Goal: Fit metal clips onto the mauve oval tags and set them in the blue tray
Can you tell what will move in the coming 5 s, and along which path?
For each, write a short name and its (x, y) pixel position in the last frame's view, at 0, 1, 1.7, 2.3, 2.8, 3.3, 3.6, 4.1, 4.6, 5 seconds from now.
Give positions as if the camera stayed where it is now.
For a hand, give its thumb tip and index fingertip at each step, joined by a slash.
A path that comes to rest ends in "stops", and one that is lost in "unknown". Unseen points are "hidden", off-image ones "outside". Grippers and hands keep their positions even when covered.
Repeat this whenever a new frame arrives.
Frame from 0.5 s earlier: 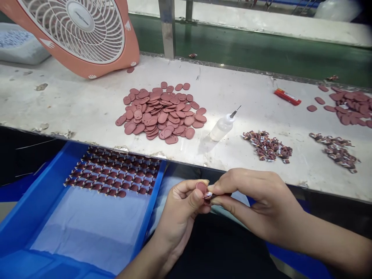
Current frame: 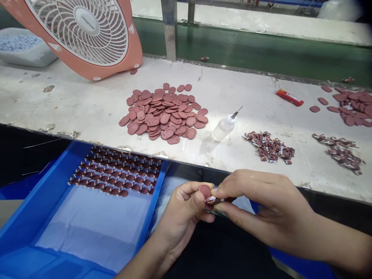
mauve oval tag with metal clip: (208, 195) (192, 176) (187, 182) (199, 187) (202, 188) (203, 189) (204, 188) (205, 189) (197, 187) (121, 202)
left hand: (205, 192)/(212, 191) (184, 193)/(179, 190) (184, 186)/(181, 190) (202, 190)/(196, 195) (201, 194)/(198, 195) (204, 197)/(200, 195) (204, 197)/(201, 195) (205, 196)/(203, 196) (200, 193)/(197, 192) (119, 203)/(118, 206)
right hand: (219, 205)/(216, 203) (200, 187)/(193, 179) (209, 197)/(202, 183) (205, 203)/(196, 171) (204, 204)/(198, 172) (205, 203)/(198, 172) (204, 202)/(198, 172) (205, 202)/(199, 174) (200, 203)/(206, 162) unknown

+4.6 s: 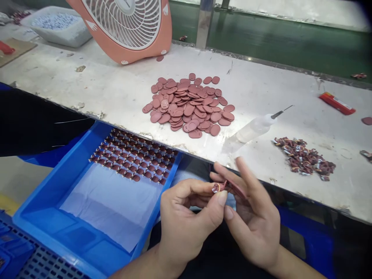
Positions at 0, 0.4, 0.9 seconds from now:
mauve oval tag with metal clip: (224, 187) (135, 185) (138, 184)
left hand: (228, 194)/(227, 192) (134, 186)/(132, 188) (140, 184)/(136, 183)

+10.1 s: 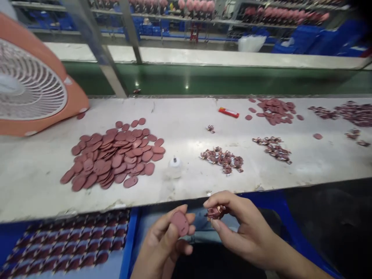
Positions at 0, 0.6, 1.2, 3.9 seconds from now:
mauve oval tag: (180, 223) (177, 233) (180, 232) (172, 247)
small metal clip: (216, 212) (193, 223) (188, 232) (181, 267)
left hand: (179, 219)/(184, 209) (172, 229)/(186, 219) (178, 227)/(190, 227) (176, 260)/(181, 234)
right hand: (214, 221)/(206, 211) (196, 231)/(186, 223) (196, 235)/(182, 235) (188, 273)/(175, 272)

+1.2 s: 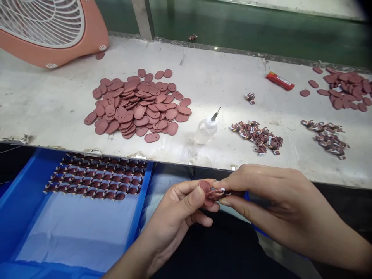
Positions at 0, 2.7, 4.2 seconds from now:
mauve oval tag: (206, 192) (201, 203) (171, 168)
small metal clip: (218, 194) (213, 224) (168, 180)
left hand: (206, 187)/(216, 190) (209, 216)/(211, 194) (151, 184)/(164, 178)
right hand: (226, 199)/(213, 195) (221, 232)/(207, 227) (180, 183)/(173, 177)

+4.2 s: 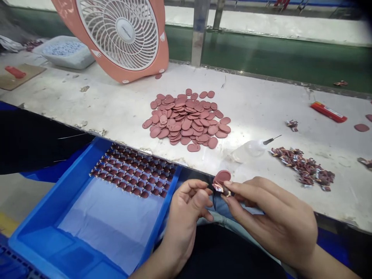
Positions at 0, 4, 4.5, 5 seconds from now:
mauve oval tag: (223, 177) (151, 198) stops
small metal clip: (220, 188) (147, 197) stops
needle-tip glue bottle: (249, 150) (209, 203) stops
red glue tube: (328, 112) hidden hidden (229, 201)
left hand: (206, 188)/(208, 185) (214, 205)/(209, 198) stops

